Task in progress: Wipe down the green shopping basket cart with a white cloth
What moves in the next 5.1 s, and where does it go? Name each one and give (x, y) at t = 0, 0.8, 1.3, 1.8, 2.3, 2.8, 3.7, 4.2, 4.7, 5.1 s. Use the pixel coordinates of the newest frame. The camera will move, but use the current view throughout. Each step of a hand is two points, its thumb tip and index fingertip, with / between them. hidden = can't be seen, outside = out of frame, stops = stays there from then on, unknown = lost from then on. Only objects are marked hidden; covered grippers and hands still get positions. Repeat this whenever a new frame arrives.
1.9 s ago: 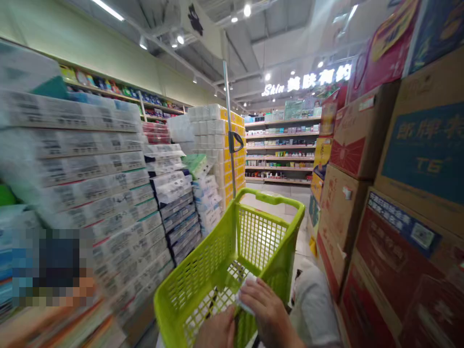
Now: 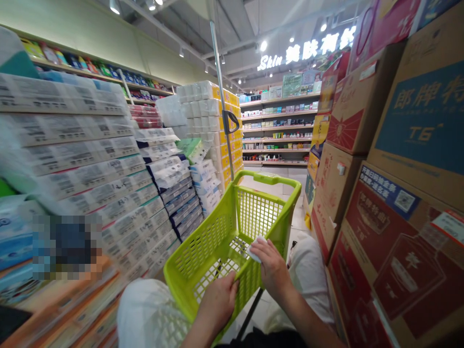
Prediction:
white cloth: (257, 249) (258, 249) (257, 249) (257, 250) (248, 260) (246, 263) (246, 266) (249, 261) (251, 259) (248, 263)
left hand: (234, 281)/(236, 287) (232, 283)/(235, 290) (233, 283)/(235, 290) (232, 284)/(234, 291) (231, 285)/(234, 292) stops
right hand: (263, 261)/(246, 252) (264, 260)/(247, 251) (263, 261)/(246, 252) (262, 263)/(246, 254) (256, 269)/(239, 264) (254, 271)/(238, 265) (255, 273)/(239, 270) (260, 270)/(242, 264) (259, 271)/(242, 264) (257, 273)/(239, 266)

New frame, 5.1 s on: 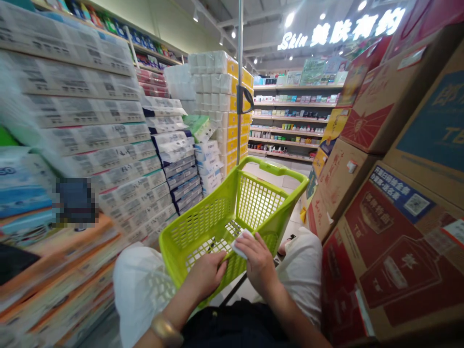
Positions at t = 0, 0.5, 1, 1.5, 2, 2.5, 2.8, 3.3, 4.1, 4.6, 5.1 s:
green shopping basket cart: (233, 223) (234, 222) (235, 217) (236, 214) (236, 215) stops
white cloth: (243, 243) (251, 234) (249, 227) (248, 224) (252, 221) (253, 217) (243, 222) (246, 220) (246, 215) (260, 207) (260, 207)
left hand: (224, 262)/(226, 268) (226, 262)/(225, 269) (225, 250)/(223, 255) (226, 246)/(224, 251) (224, 245)/(223, 251) (221, 243)/(220, 249) (220, 241)/(218, 247) (220, 240)/(219, 245) (219, 235)/(219, 228) (231, 238)/(231, 221) (228, 239)/(229, 224)
right hand: (251, 253)/(234, 244) (259, 245)/(242, 236) (255, 236)/(241, 227) (254, 233)/(241, 225) (257, 230)/(244, 222) (256, 225)/(243, 218) (251, 228)/(237, 221) (254, 226)/(239, 220) (250, 220)/(239, 215) (262, 213)/(251, 208) (261, 215)/(250, 208)

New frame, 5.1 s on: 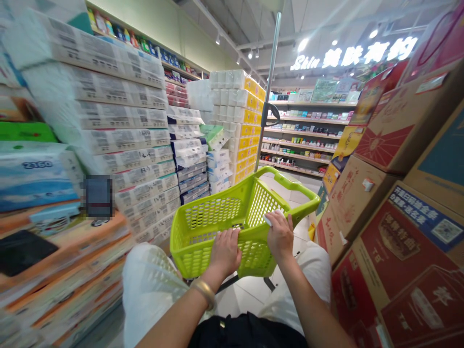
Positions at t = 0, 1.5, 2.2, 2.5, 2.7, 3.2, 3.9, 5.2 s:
white cloth: (271, 217) (265, 224) (270, 223) (262, 229) (276, 222) (279, 222) (265, 230) (275, 226)
left hand: (237, 248)/(238, 233) (244, 241)/(240, 239) (244, 242)/(240, 240) stops
right hand: (272, 226)/(261, 217) (270, 231)/(258, 222) (274, 232)/(261, 222) (270, 235)/(257, 226) (280, 230)/(267, 220) (283, 231)/(270, 221) (275, 236)/(261, 226) (282, 234)/(269, 224)

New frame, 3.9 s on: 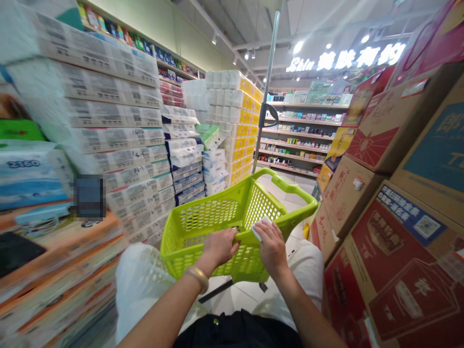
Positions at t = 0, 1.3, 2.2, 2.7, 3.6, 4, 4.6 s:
white cloth: (260, 229) (269, 225) (296, 220) (295, 221) (276, 224) (297, 221) (279, 230)
left hand: (238, 243)/(235, 239) (240, 244)/(239, 238) (240, 236)/(233, 240) (238, 235)/(230, 240) (267, 237)/(269, 218) (269, 243)/(271, 227) (269, 241)/(270, 227)
right hand: (269, 235)/(255, 225) (276, 233)/(263, 223) (297, 229)/(287, 219) (296, 229)/(286, 220) (280, 231)/(268, 222) (298, 227)/(287, 218) (285, 235)/(273, 227)

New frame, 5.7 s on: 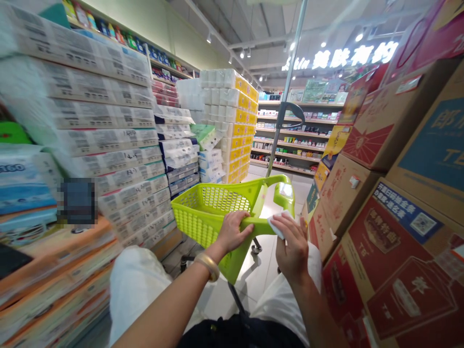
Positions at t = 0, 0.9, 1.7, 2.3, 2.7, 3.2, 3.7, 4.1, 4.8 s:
green shopping basket cart: (232, 218) (231, 219) (228, 220) (225, 221) stops
white cloth: (278, 226) (275, 227) (275, 228) (281, 225) (278, 226) (269, 232) (266, 233) stops
left hand: (251, 226)/(250, 220) (255, 241)/(260, 223) (253, 220)/(255, 227) (250, 222)/(252, 231) (249, 223)/(252, 231) (249, 223)/(251, 231) (249, 223)/(250, 232) (248, 223)/(249, 232) (242, 223)/(243, 231)
right hand: (285, 231)/(274, 222) (278, 233)/(267, 224) (280, 232)/(268, 225) (280, 231)/(272, 224) (276, 234)/(266, 227) (274, 236)/(264, 230) (270, 238)/(260, 233) stops

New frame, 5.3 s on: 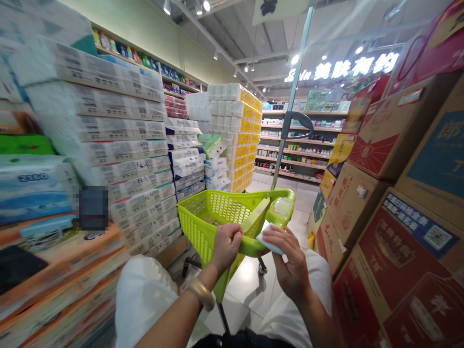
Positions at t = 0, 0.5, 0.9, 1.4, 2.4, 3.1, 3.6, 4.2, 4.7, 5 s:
green shopping basket cart: (232, 224) (234, 223) (236, 222) (236, 221) (236, 221) (235, 217) (236, 217) (236, 216) stops
white cloth: (270, 240) (269, 235) (277, 224) (265, 217) (256, 211) (253, 222) (267, 223) (259, 232) (259, 222) (250, 222)
left hand: (239, 232)/(241, 242) (233, 228)/(235, 236) (261, 240)/(254, 233) (265, 238)/(254, 235) (253, 242)/(241, 237) (250, 243)/(241, 233) (250, 244)/(240, 235) stops
right hand: (273, 246)/(263, 241) (271, 244)/(261, 238) (279, 230)/(268, 223) (278, 223)/(262, 217) (263, 215)/(250, 213) (265, 224)/(248, 219) (272, 233)/(257, 224) (269, 239)/(255, 228) (266, 232)/(249, 223) (261, 228)/(243, 222)

